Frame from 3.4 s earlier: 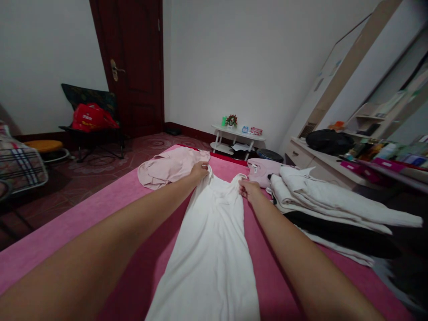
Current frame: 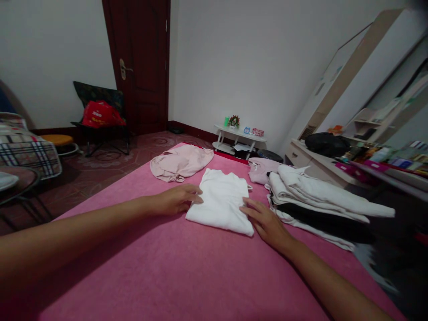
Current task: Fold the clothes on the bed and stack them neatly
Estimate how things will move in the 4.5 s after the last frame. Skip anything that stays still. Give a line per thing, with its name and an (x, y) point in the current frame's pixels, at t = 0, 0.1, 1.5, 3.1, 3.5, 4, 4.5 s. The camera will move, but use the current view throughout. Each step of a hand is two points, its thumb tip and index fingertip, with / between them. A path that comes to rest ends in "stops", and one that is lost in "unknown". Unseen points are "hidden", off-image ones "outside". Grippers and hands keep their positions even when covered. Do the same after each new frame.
white sleeveless top: (221, 202) (221, 203) (221, 203) hidden (318, 183) stops
left hand: (191, 204)/(203, 204) (196, 200)/(207, 199) (209, 198)/(214, 198) (265, 209)/(267, 195) (237, 200)/(241, 192) (223, 187)/(227, 181) (185, 171)/(181, 166)
right hand: (255, 218)/(240, 209) (249, 212)/(237, 204) (239, 204)/(233, 203) unknown

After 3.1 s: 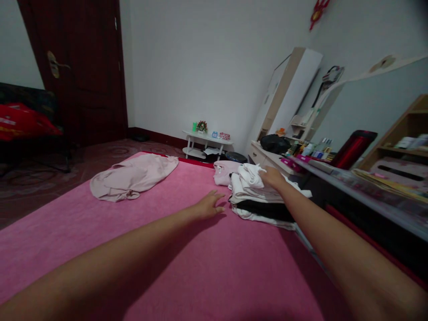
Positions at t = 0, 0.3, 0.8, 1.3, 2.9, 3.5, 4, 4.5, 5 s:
pale pink T-shirt: (134, 176) (134, 176) (134, 176) (135, 172) (179, 219) (185, 214) (176, 187) (188, 173) (189, 195)
left hand: (224, 209)/(226, 195) (198, 205)/(202, 197) (183, 194)/(187, 187) (138, 184)/(133, 179) (186, 186)/(186, 176) (191, 191)/(190, 184) (164, 157)/(166, 159) (161, 149)/(152, 146) unknown

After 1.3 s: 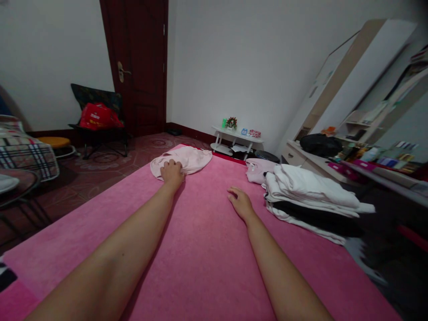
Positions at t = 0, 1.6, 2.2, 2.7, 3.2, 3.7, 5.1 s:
pale pink T-shirt: (182, 161) (218, 207) (229, 203) (221, 178) (233, 166) (226, 188) (224, 188)
left hand: (185, 172)/(180, 167) (228, 178)/(227, 169) (236, 183)/(232, 177) (215, 150)/(214, 152) (215, 143)/(207, 140) unknown
right hand: (230, 195)/(227, 190) (234, 194)/(233, 183) (257, 170)/(253, 166) (248, 170)/(236, 174) (266, 164)/(265, 164) (250, 189)/(254, 185) (250, 191)/(252, 187)

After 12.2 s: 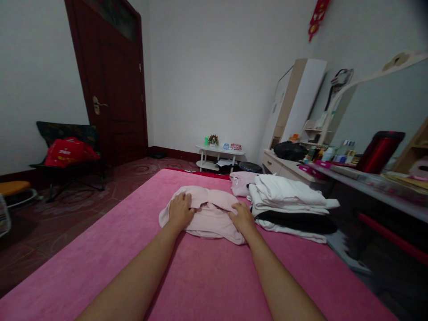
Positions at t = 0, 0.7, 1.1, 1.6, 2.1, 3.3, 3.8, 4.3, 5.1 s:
pale pink T-shirt: (207, 213) (208, 215) (209, 214) (209, 215) (208, 209) (206, 208) (201, 180) (199, 210) (199, 207)
left hand: (195, 208)/(192, 197) (188, 208)/(190, 197) (186, 206)/(180, 195) (178, 217)/(176, 201) (183, 218)/(184, 211) (169, 189)/(168, 192) (136, 133)/(145, 126) (185, 182)/(187, 168) (157, 225)/(163, 224)
right hand: (231, 212)/(232, 207) (225, 215)/(222, 205) (247, 236)/(239, 211) (246, 233)/(239, 213) (252, 191)/(253, 187) (246, 197)/(245, 196) (281, 166)/(281, 159) (232, 193)/(234, 181) (236, 224)/(230, 219)

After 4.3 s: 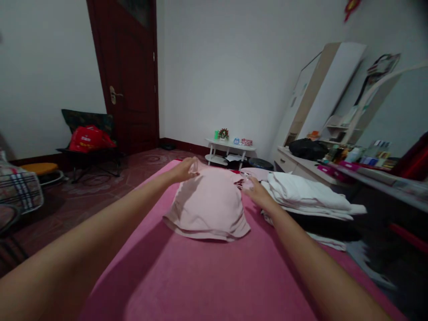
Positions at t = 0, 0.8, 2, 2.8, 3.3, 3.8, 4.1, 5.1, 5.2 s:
pale pink T-shirt: (209, 202) (209, 199) (208, 244) (201, 240) (205, 242) (213, 236) (213, 234) (205, 237) (205, 237)
left hand: (196, 173)/(199, 159) (168, 213)/(173, 212) (210, 197)/(217, 191) unknown
right hand: (244, 188)/(246, 176) (246, 220)/(240, 214) (218, 197)/(214, 183) (212, 206)/(214, 195) (213, 203)/(213, 196) (253, 195)/(250, 193) (234, 186)/(232, 182) (239, 212)/(237, 202) (241, 214)/(238, 204)

